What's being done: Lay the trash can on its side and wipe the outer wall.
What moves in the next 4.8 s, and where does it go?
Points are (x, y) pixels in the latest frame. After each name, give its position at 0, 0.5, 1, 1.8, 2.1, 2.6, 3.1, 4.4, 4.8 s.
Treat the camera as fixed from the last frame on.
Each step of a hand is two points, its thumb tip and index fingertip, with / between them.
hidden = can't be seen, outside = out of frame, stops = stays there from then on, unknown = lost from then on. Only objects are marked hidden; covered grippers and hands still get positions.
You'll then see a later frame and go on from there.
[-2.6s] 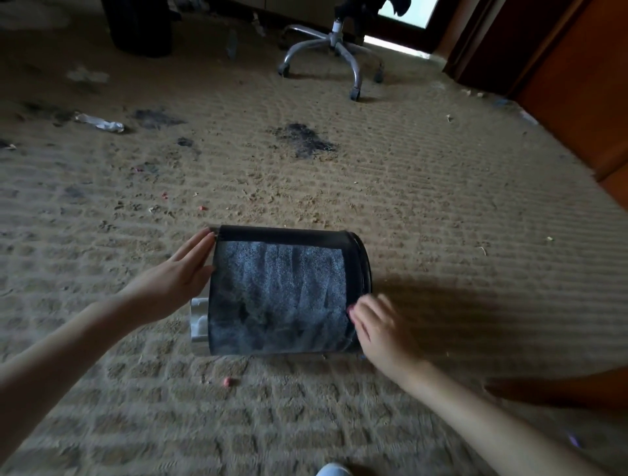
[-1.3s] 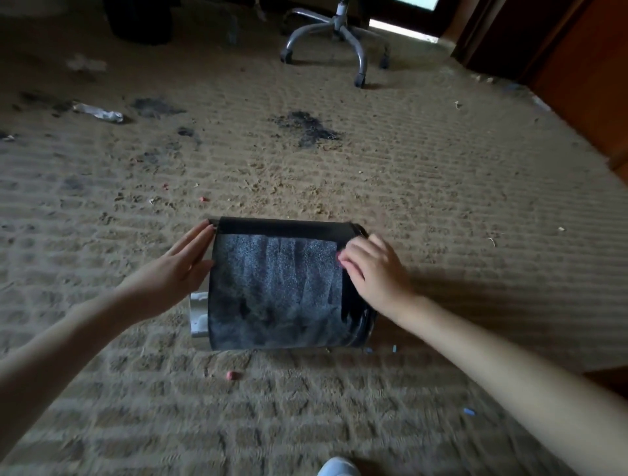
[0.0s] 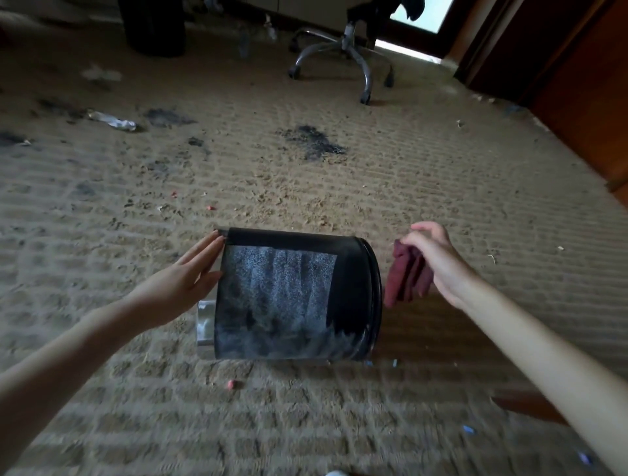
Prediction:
maroon cleaning cloth: (407, 272) (366, 253) (365, 262) (345, 245) (340, 273) (338, 247) (322, 298) (317, 280) (309, 238)
right hand: (395, 236)/(408, 226) (363, 253)/(366, 251) (364, 264)/(362, 251) (348, 248)/(341, 240) (349, 292)/(337, 270) (345, 248)/(334, 241) (338, 303)/(322, 297) (330, 283)/(317, 282) (324, 240)/(306, 240)

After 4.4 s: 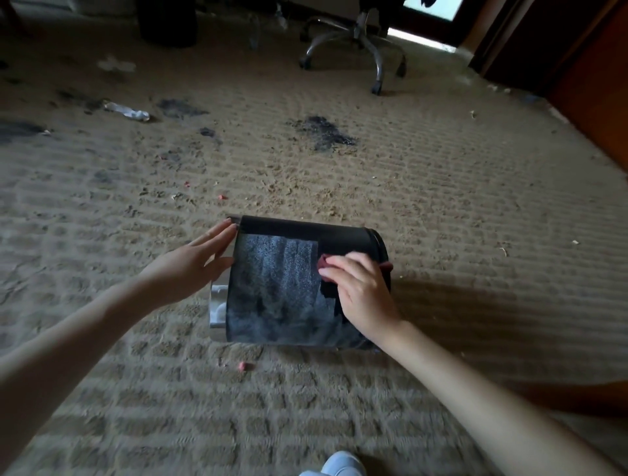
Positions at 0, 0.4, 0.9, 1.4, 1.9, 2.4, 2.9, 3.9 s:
maroon cleaning cloth: (327, 266) (320, 225) (319, 276) (308, 234) (315, 276) (296, 242) (307, 278) (276, 228)
right hand: (340, 269)/(327, 268) (334, 227)/(316, 227) (334, 277)/(321, 282) (323, 235)/(305, 235) (329, 279)/(315, 283) (317, 246)/(297, 250) (325, 268)/(307, 281) (296, 224)/(271, 228)

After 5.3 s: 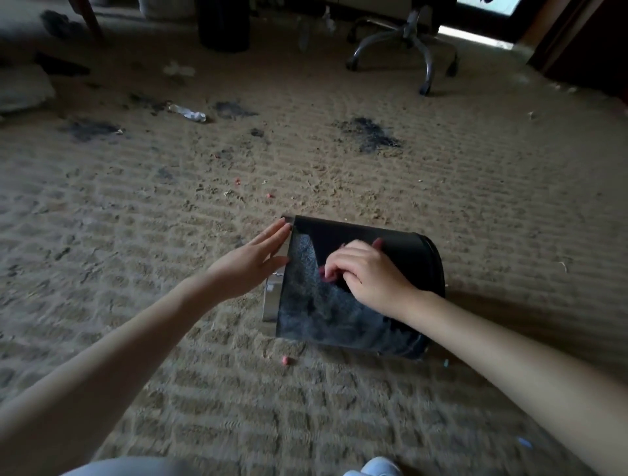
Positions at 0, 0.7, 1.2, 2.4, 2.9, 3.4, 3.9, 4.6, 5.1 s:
black trash can with metal rim: (353, 288) (353, 285) (354, 284) (353, 288) (353, 285) (360, 300) (360, 300) (350, 287) (353, 288)
maroon cleaning cloth: (329, 272) (309, 232) (347, 281) (314, 264) (355, 280) (369, 224) (363, 238) (461, 296) (426, 219)
left hand: (287, 258)/(292, 221) (288, 254)/(289, 219) (283, 256)/(292, 221) (277, 253)/(282, 216) (280, 246)/(286, 210) (370, 238)/(354, 234) (354, 207)/(355, 222) (276, 283)/(275, 291) (278, 265)/(276, 276)
right hand: (350, 269)/(331, 277) (327, 231)/(304, 231) (352, 294)/(330, 299) (325, 261)/(301, 265) (366, 276)/(340, 280) (383, 204)/(381, 197) (391, 196)/(382, 208) (461, 279)/(456, 274) (413, 221)/(417, 207)

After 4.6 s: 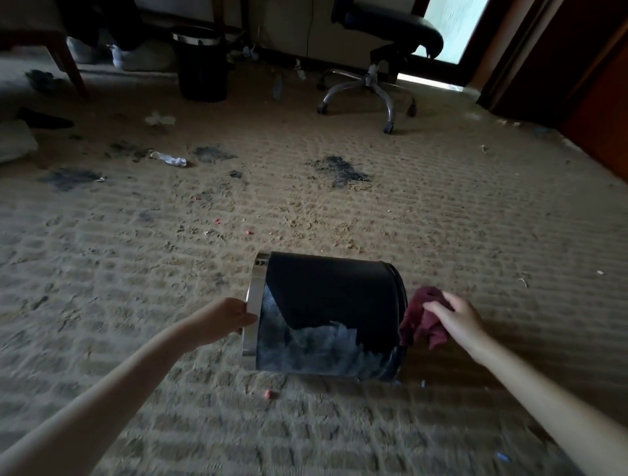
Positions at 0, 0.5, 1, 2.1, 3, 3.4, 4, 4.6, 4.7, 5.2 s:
black trash can with metal rim: (325, 316) (327, 317) (328, 323) (329, 301) (322, 312) stops
maroon cleaning cloth: (424, 317) (385, 250) (260, 283) (413, 309) (396, 279) (392, 333) (388, 300) (381, 292) (380, 307) (378, 285)
left hand: (254, 318)/(253, 325) (255, 300)/(254, 311) (255, 312)/(247, 325) (256, 307)/(256, 317) (262, 290)/(266, 258) (261, 290)/(267, 257) (263, 288)/(268, 254) (265, 283)/(268, 248) stops
right hand: (422, 302)/(418, 297) (375, 252)/(377, 240) (263, 280)/(257, 272) (408, 287)/(398, 285) (394, 281)/(389, 276) (398, 356)/(389, 339) (396, 314)/(387, 304) (390, 298)/(380, 291) (391, 319)/(379, 310) (386, 293)/(376, 285)

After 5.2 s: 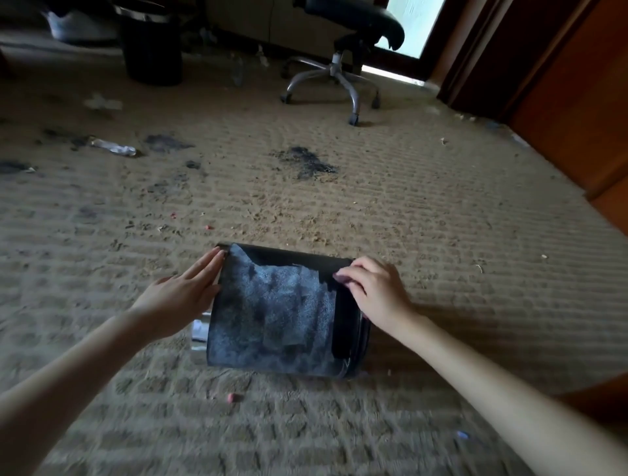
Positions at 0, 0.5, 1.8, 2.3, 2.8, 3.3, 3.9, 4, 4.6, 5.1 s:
maroon cleaning cloth: (341, 278) (351, 396) (314, 309) (316, 267) (302, 345) (301, 262) (305, 350) (314, 323) (354, 259) (320, 236)
right hand: (349, 285)/(340, 278) (342, 368)/(333, 367) (324, 315)/(314, 313) (323, 270)/(314, 267) (310, 345)/(302, 345) (308, 266)/(300, 265) (304, 334)/(296, 329) (320, 295)/(324, 292) (371, 256)/(351, 232) (321, 241)/(318, 225)

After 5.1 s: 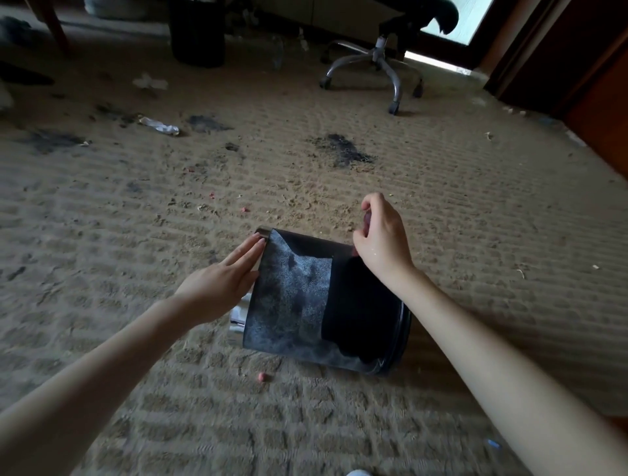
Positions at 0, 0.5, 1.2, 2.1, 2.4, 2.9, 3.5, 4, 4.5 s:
maroon cleaning cloth: (365, 226) (345, 250) (331, 281) (321, 266) (312, 287) (314, 267) (308, 248) (300, 247) (302, 280)
right hand: (366, 231)/(365, 214) (347, 249)/(344, 230) (343, 293)/(329, 284) (335, 277)/(320, 273) (326, 292)/(309, 287) (327, 281)/(312, 274) (318, 248)/(303, 246) (314, 256)/(299, 251) (315, 290)/(297, 285)

